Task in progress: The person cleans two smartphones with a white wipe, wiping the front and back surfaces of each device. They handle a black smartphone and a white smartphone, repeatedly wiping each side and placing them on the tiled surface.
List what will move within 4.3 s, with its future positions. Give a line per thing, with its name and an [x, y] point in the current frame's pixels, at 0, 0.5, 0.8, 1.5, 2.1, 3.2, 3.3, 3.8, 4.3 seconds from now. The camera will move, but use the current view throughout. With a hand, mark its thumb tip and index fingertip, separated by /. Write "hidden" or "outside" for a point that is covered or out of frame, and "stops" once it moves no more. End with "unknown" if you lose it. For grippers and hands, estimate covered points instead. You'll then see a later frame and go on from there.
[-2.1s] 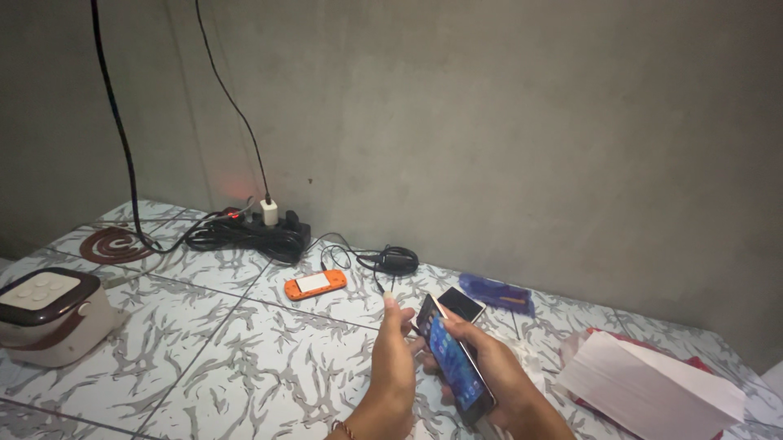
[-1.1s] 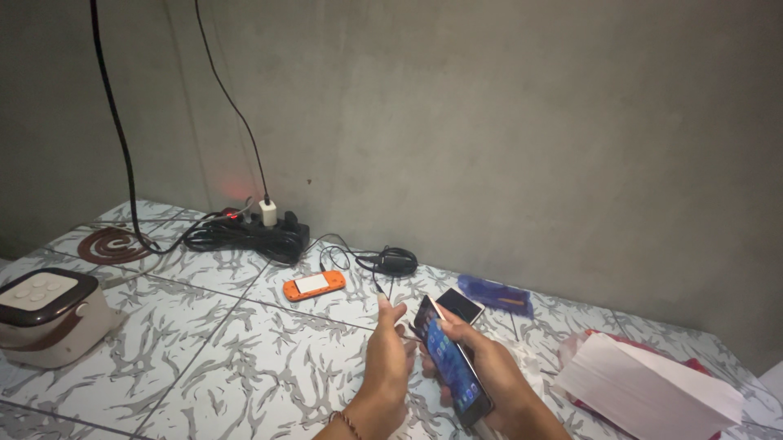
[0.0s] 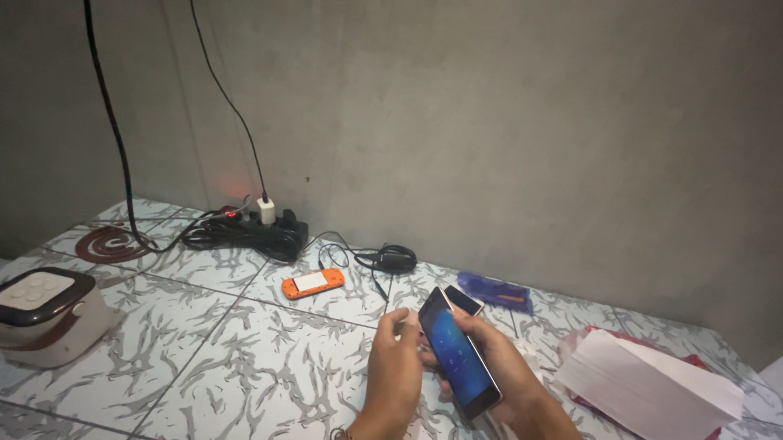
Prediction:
gold smartphone with black front: [459, 354] [460, 355] [459, 354] [458, 354] [462, 353] [403, 364] [401, 368] [452, 396] [452, 396]
white smartphone with black back: [462, 302] [462, 302] [462, 302] [462, 302] [462, 302] [462, 302] [462, 302] [462, 302] [508, 315]
black phone case: hidden hidden hidden hidden hidden [479, 368] [479, 368] [505, 379] [530, 344]
left hand: [411, 316]/[409, 313] [410, 325]/[423, 314] [422, 328]/[436, 316] [401, 328]/[415, 310] [419, 326]/[414, 311] [394, 306]/[390, 306] [408, 310]/[406, 311] [412, 328]/[415, 318] [475, 342]/[444, 294]
right hand: [461, 312]/[439, 313] [459, 312]/[437, 327] [462, 312]/[441, 324] [462, 314]/[437, 323] [461, 313]/[436, 323] [375, 398]/[379, 352] [377, 403]/[382, 365] [443, 372]/[449, 341] [483, 349]/[491, 337]

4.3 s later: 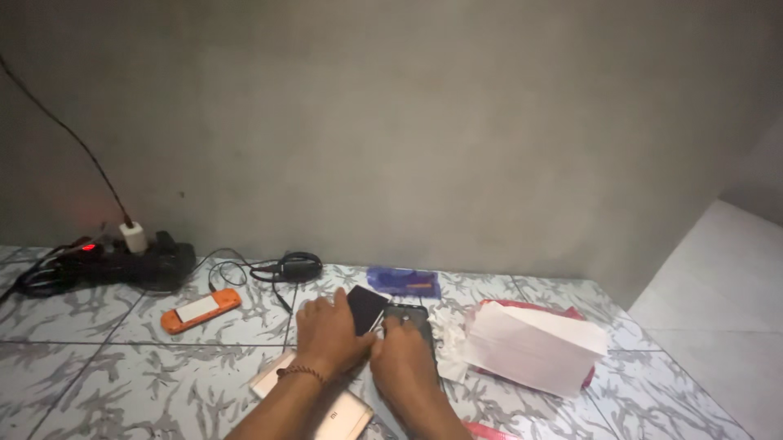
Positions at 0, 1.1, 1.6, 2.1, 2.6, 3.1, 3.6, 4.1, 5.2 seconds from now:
white smartphone with black back: [361, 313] [499, 392] [580, 424] [557, 421] [424, 383] [286, 361] [186, 352] [216, 352] [202, 357]
black phone case: [414, 330] [335, 318] stops
metal SIM ejector pin: hidden hidden hidden [565, 403] [489, 381] [404, 356] [308, 328] [298, 338] [299, 339]
left hand: [373, 336]/[338, 293] [471, 372]/[475, 355] [552, 406]/[547, 392] [525, 409]/[522, 392] [392, 373]/[413, 357] [317, 332]/[326, 318] [275, 333]/[296, 339] [273, 341]/[304, 352] [275, 341]/[298, 356]
right hand: [380, 342]/[388, 328] [499, 371]/[489, 368] [593, 403]/[595, 413] [584, 411]/[581, 413] [477, 351]/[470, 323] [392, 332]/[389, 314] [328, 329]/[327, 322] [324, 340]/[325, 336] [319, 345]/[321, 339]

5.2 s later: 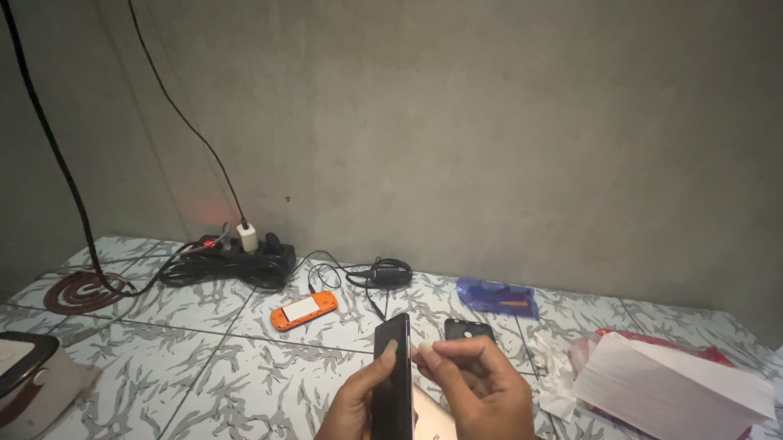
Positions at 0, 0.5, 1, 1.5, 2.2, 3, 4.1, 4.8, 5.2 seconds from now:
white smartphone with black back: [393, 379] [390, 380] [391, 384] [387, 382] [379, 377] [362, 364] [358, 354] [368, 343] [375, 342]
metal SIM ejector pin: [415, 351] [419, 352] hidden hidden hidden hidden hidden hidden [413, 413]
left hand: [388, 348]/[409, 367] [392, 351]/[406, 354] [394, 351]/[403, 354] [388, 349]/[394, 348] [379, 343]/[382, 353] [345, 329]/[365, 335] [346, 328]/[373, 323] [339, 321]/[336, 308] [372, 337]/[347, 305]
right hand: [436, 359]/[437, 353] [432, 355]/[434, 350] [443, 342]/[436, 340] [442, 342]/[426, 350] [428, 330]/[436, 346] [417, 313]/[421, 328] [402, 389]/[401, 378] [402, 390]/[398, 351] [417, 387]/[409, 361]

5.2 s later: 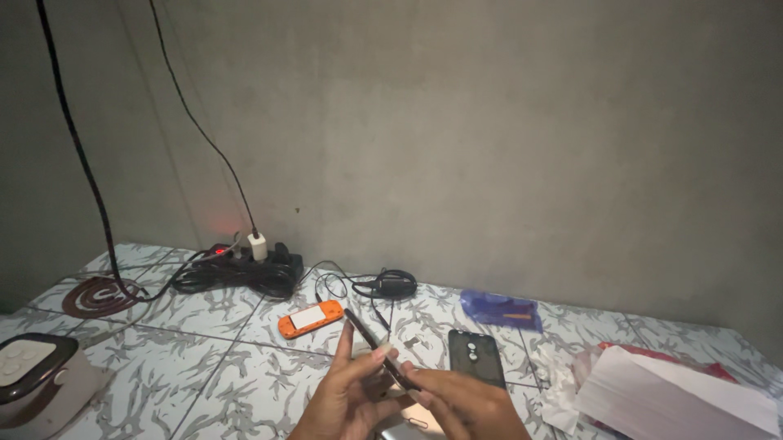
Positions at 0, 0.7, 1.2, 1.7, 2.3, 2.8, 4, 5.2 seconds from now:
white smartphone with black back: [382, 352] [377, 348] [380, 357] [391, 361] [388, 352] [388, 351] [404, 359] [394, 361]
left hand: [379, 347]/[355, 315] [386, 349]/[331, 307] [389, 348]/[342, 302] [403, 365]/[358, 301] [395, 379]/[360, 301] [406, 380]/[364, 298] [425, 390]/[387, 299] [393, 360]/[353, 306]
right hand: [422, 398]/[414, 371] [428, 404]/[423, 381] [424, 403]/[421, 399] [422, 390]/[421, 388] [414, 396]/[415, 374] [418, 379]/[415, 366] [427, 366]/[432, 371] [436, 397]/[429, 379]

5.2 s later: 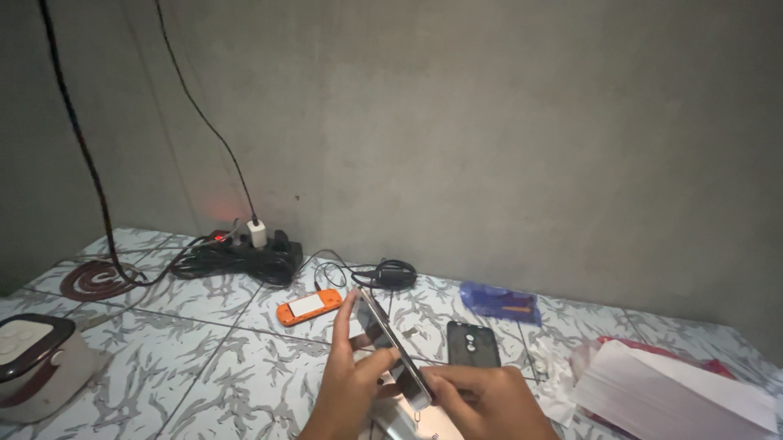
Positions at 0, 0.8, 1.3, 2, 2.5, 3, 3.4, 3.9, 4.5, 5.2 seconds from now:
white smartphone with black back: [393, 348] [413, 357] [416, 360] [400, 375] [383, 378] [369, 371] [368, 367] [372, 360] [417, 399] [419, 399]
left hand: [392, 346]/[352, 293] [444, 409]/[420, 312] [447, 400]/[433, 328] [431, 387]/[426, 338] [399, 331]/[401, 314] [383, 307]/[376, 303] [379, 306]/[374, 302] [373, 300]/[355, 289] [386, 364]/[373, 354] [391, 347]/[382, 346]
right hand: [434, 384]/[427, 367] [452, 360]/[448, 353] [457, 365]/[444, 336] [439, 361]/[439, 335] [417, 346]/[411, 315] [391, 365]/[389, 322] [387, 381]/[385, 336] [390, 386]/[390, 352] [430, 387]/[433, 386] [476, 306]/[477, 309]

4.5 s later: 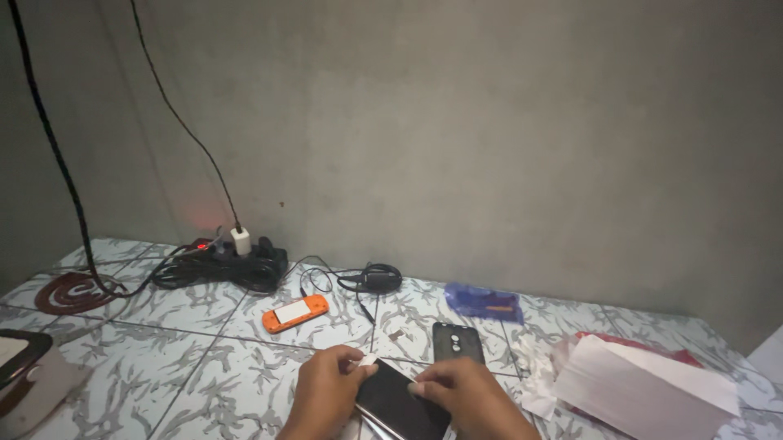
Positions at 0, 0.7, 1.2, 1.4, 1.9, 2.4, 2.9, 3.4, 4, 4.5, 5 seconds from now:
blue plastic tool pouch: [483, 303] [480, 298] [338, 358] [326, 364] [360, 341] [330, 351] [335, 352] [355, 344] [360, 339] [365, 343] [369, 347]
left hand: [371, 368]/[358, 359] [375, 351]/[367, 350] [296, 317]/[363, 326] [289, 317]/[344, 322] [346, 325]/[342, 316] [278, 313]/[332, 305] [278, 322]/[330, 312] [353, 322]/[369, 331] [364, 336]/[369, 336] [370, 345]/[379, 343] [375, 351]/[385, 346]
right hand: [415, 388]/[418, 388] [459, 306]/[460, 309] [383, 399]/[377, 387] [363, 421]/[364, 395] [404, 362]/[398, 358] [382, 378]/[397, 349] [377, 380]/[375, 368] [401, 373]/[395, 357] [405, 378]/[395, 355] [403, 375]/[403, 361] [411, 377]/[408, 367]

